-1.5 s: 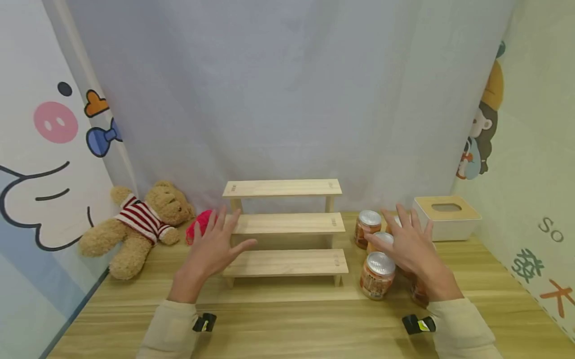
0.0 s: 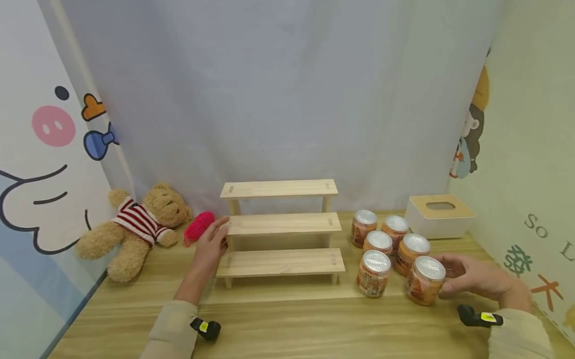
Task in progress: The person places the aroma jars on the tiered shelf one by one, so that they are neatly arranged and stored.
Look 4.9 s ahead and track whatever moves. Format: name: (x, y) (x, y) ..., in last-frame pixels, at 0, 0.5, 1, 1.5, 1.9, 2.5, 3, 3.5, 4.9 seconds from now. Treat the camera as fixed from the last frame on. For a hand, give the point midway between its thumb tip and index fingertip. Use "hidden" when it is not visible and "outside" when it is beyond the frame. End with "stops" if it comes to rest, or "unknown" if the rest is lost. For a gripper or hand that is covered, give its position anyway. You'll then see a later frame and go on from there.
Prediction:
orange aroma jar with silver lid: (425, 280) (423, 281) (423, 286) (400, 226) (329, 203) (266, 176) (263, 173) stops
right hand: (421, 268) (417, 265) (411, 270) (393, 219) (323, 191) (263, 165) (261, 178) (261, 183) (400, 233)

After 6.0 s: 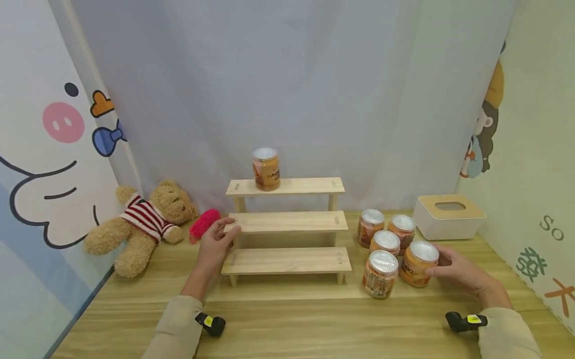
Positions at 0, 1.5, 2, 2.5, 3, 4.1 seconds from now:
orange aroma jar with silver lid: (419, 263) (352, 190) (311, 175) (304, 172) stops
right hand: (410, 254) (343, 186) (304, 172) (298, 167) (302, 173) (401, 219)

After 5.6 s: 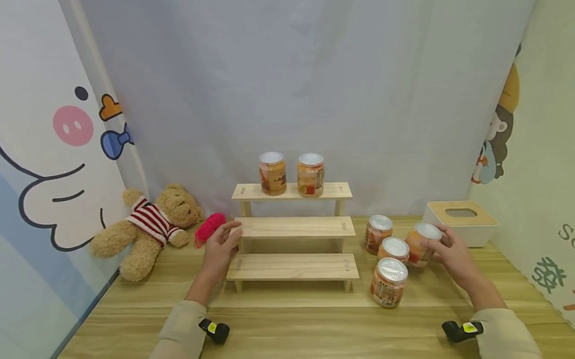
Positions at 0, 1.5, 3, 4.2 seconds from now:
orange aroma jar with silver lid: (422, 244) (286, 220) (269, 211) (269, 210)
right hand: (414, 228) (282, 207) (272, 216) (368, 255)

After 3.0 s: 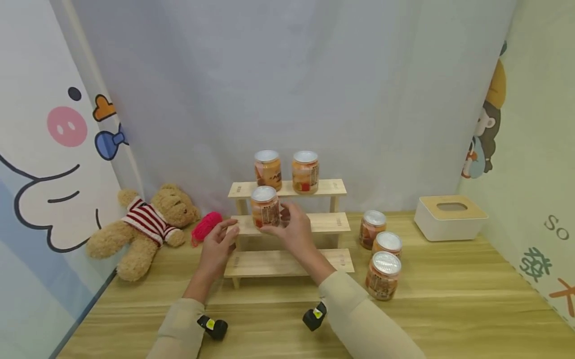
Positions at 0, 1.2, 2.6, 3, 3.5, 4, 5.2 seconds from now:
orange aroma jar with silver lid: (383, 275) (383, 275) (403, 263) (404, 263) (371, 241) (320, 215) (305, 208)
right hand: (269, 214) (363, 250) (389, 248) (390, 247) (360, 229) (312, 202) (356, 211)

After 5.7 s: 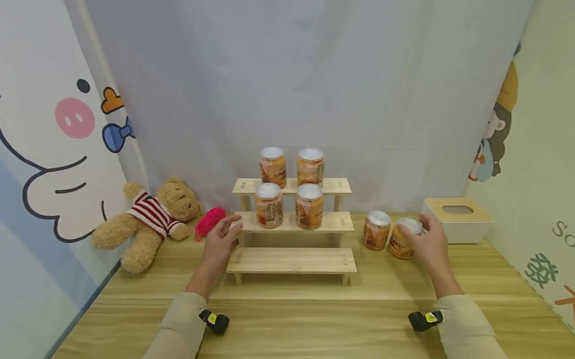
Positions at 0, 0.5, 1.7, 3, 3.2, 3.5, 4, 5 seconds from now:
orange aroma jar with silver lid: (405, 238) (407, 238) (331, 243) (271, 247) stops
right hand: (398, 217) (396, 222) (320, 227) (263, 233) (265, 232) (278, 232) (344, 214) (370, 213)

